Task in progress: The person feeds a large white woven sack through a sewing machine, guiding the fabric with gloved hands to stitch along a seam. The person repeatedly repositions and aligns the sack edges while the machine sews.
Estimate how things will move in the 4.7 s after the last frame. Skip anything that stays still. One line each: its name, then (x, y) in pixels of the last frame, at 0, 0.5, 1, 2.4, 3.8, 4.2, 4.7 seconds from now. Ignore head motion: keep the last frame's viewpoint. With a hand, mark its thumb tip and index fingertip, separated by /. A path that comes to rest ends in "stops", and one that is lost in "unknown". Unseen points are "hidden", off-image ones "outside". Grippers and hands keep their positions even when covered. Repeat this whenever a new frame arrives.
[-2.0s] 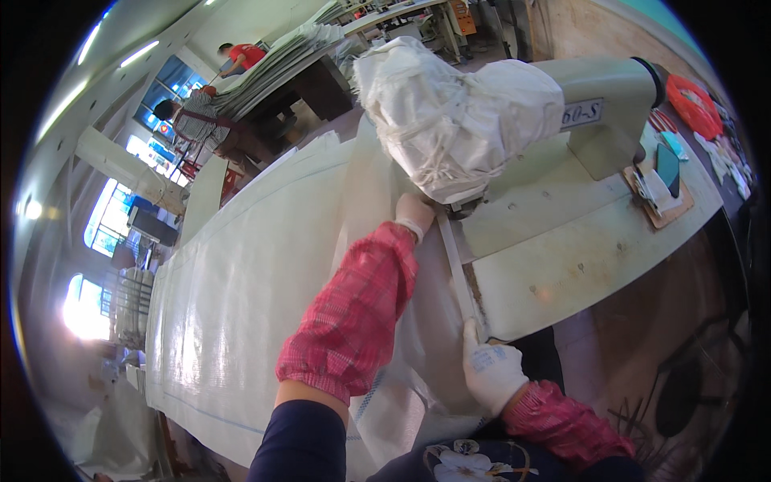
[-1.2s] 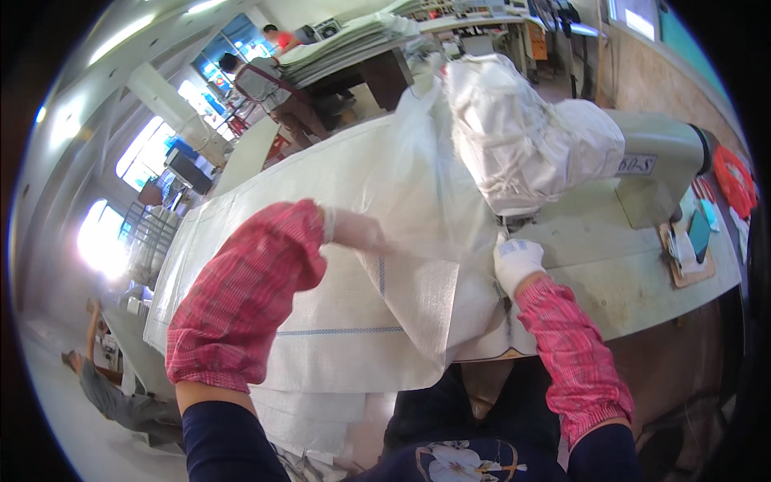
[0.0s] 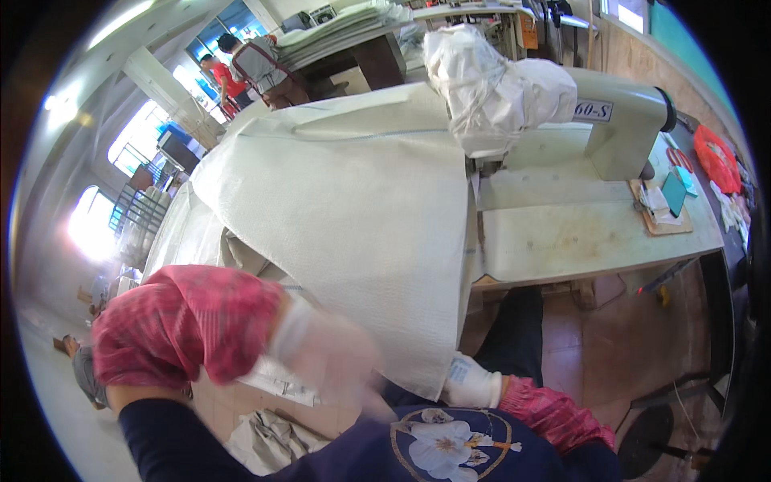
white woven sack with blue stripes: (343, 217) (344, 230) (352, 227) (348, 232) (363, 218) (335, 209) (336, 242)
left hand: (353, 346)/(368, 331) (442, 313)/(461, 273) (451, 322)/(478, 312) (443, 309)/(469, 274) (339, 190)/(333, 179) (477, 439)/(492, 410) (457, 311)/(474, 271)
right hand: (429, 387)/(404, 373) (533, 300)/(517, 295) (483, 342)/(502, 301) (483, 358)/(475, 357) (478, 208)/(483, 188) (441, 329)/(425, 314) (482, 401)/(473, 389)

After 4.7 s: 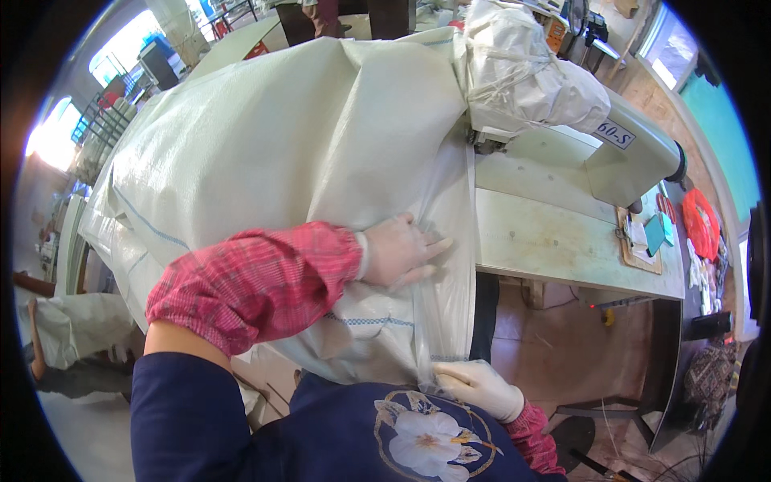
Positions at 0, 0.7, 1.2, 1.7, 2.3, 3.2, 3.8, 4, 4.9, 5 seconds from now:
white woven sack with blue stripes: (307, 181) (309, 186) (316, 166) (310, 114) (341, 148) (333, 166) (333, 170) (329, 171) (342, 130) (348, 138)
left hand: (423, 284)/(449, 246) (430, 301)/(456, 283) (433, 254)/(447, 252) (325, 167)/(345, 144) (373, 224)/(397, 200) (430, 276)/(442, 253) (433, 285)/(450, 268) (424, 289)/(446, 283) (352, 322)/(344, 316) (391, 336)/(378, 331)
right hand: (437, 385)/(427, 369) (450, 325)/(480, 282) (442, 342)/(467, 284) (445, 182)/(452, 157) (427, 322)/(417, 322) (459, 307)/(477, 273) (467, 307)/(481, 284) (451, 311)/(474, 276) (456, 182)/(455, 164) (444, 242)/(442, 216)

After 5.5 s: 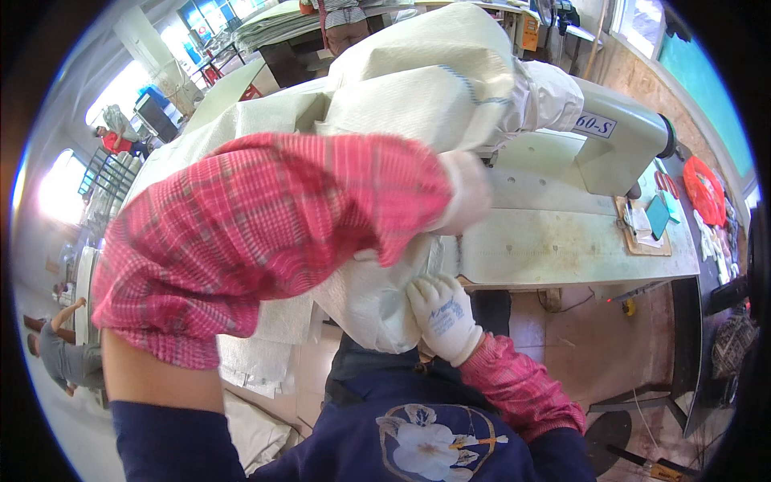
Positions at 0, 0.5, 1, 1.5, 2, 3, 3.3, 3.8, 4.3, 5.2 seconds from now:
white woven sack with blue stripes: (361, 120) (324, 179) (305, 190) (308, 189) (314, 200) (248, 144) (232, 157) (141, 408) hidden hidden
white woven sack with blue stripes: hidden hidden hidden hidden hidden (246, 257) (246, 257) (246, 257) (229, 194) (263, 167)
left hand: (446, 210)/(457, 201) (405, 250)/(416, 231) (418, 237)/(421, 211) (435, 250)/(442, 229) (443, 255)/(445, 244) (306, 179)/(299, 170) (192, 210)/(185, 213) (268, 347)/(258, 339) (288, 215)/(296, 216) (410, 161)/(407, 149)
right hand: (421, 307)/(417, 290) (442, 328)/(437, 301) (458, 266)/(464, 247) (449, 232)/(451, 227) (474, 297)/(468, 254) (455, 205)/(457, 187) (487, 218)/(486, 200) (492, 234)/(491, 214) (499, 242)/(497, 222) (389, 283)/(390, 255)

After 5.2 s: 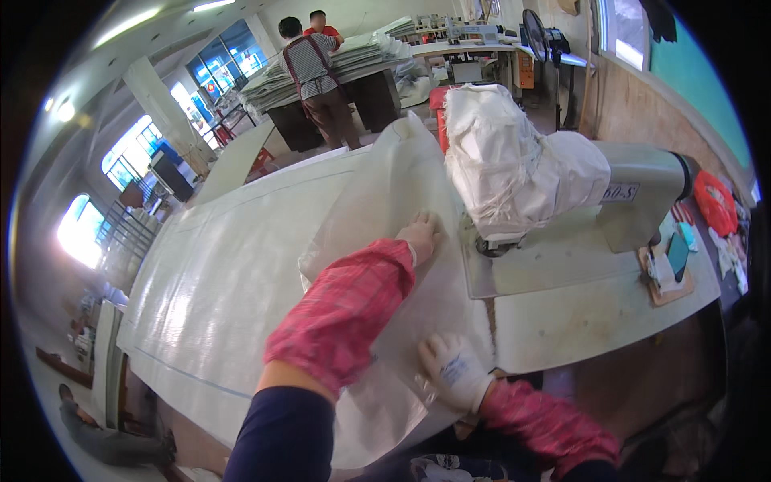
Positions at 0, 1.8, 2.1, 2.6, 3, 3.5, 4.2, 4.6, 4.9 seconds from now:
white woven sack with blue stripes: (289, 277) (298, 274) (312, 277) (310, 272) (328, 303) outside (357, 390) outside (335, 344)
left hand: (435, 244)/(430, 230) (446, 216)/(444, 217) (464, 240)/(464, 239) (457, 225)/(449, 220) (349, 284)/(353, 277) outside (482, 410)/(497, 373) (397, 450)/(373, 472) (278, 295)/(264, 300)
right hand: (424, 377)/(424, 350) (449, 384)/(462, 338) (473, 406)/(485, 367) (488, 315)/(493, 289) (465, 281)/(467, 276) (403, 475)/(407, 465) outside/(447, 468) (547, 399)/(534, 372) (440, 446)/(426, 432)

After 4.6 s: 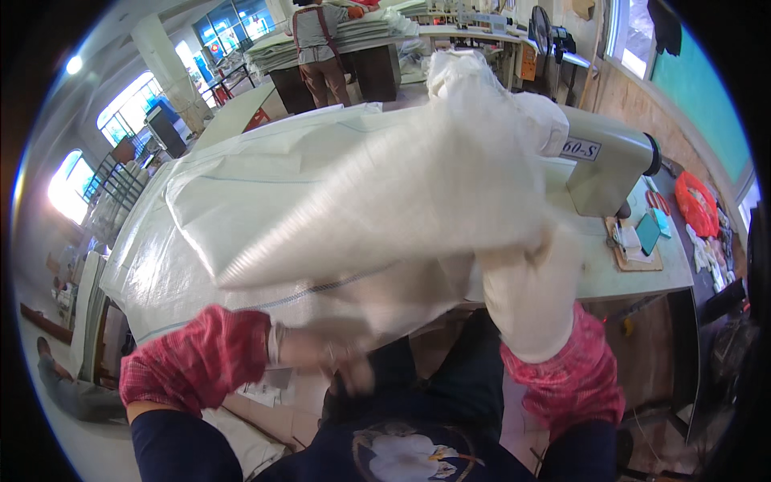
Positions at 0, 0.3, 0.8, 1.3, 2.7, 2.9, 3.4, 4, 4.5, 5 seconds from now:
white woven sack with blue stripes: (337, 217) (319, 197) (317, 223) (311, 246) (311, 225) (323, 214) (308, 251) (337, 247) (307, 230) (314, 244)
left hand: (353, 346)/(328, 376) (264, 205)/(251, 213) (424, 304)/(454, 273) (426, 320)/(439, 293) (425, 463)/(428, 440) (465, 309)/(488, 285) (436, 323)/(451, 295) (370, 222)/(376, 215) (399, 461)/(413, 440) (414, 317)/(438, 287)
right hand: (485, 249)/(473, 229) (395, 342)/(381, 322) (426, 417)/(415, 408) (450, 317)/(446, 321) (408, 299)/(401, 275) (409, 401)/(391, 383) (460, 323)/(468, 314) (455, 330)/(461, 291) (417, 268)/(415, 257) (429, 403)/(418, 400)

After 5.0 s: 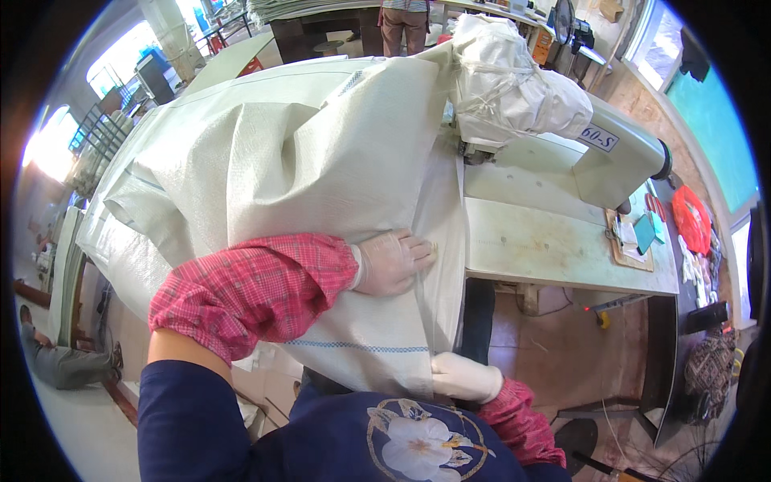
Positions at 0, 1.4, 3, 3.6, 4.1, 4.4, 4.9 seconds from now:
white woven sack with blue stripes: (307, 193) (306, 184) (313, 177) (315, 187) (319, 148) (315, 109) (335, 132)
left hand: (407, 281)/(435, 251) (385, 376)/(400, 362) (382, 267)/(405, 251) (418, 287)/(445, 287) (367, 184)/(384, 175) (341, 158)/(350, 151) (468, 266)/(471, 248)
right hand: (419, 375)/(406, 370) (422, 229)/(420, 215) (421, 284)/(416, 282) (451, 310)/(466, 271) (456, 251)/(463, 223) (462, 186)/(463, 171) (444, 280)/(443, 256)

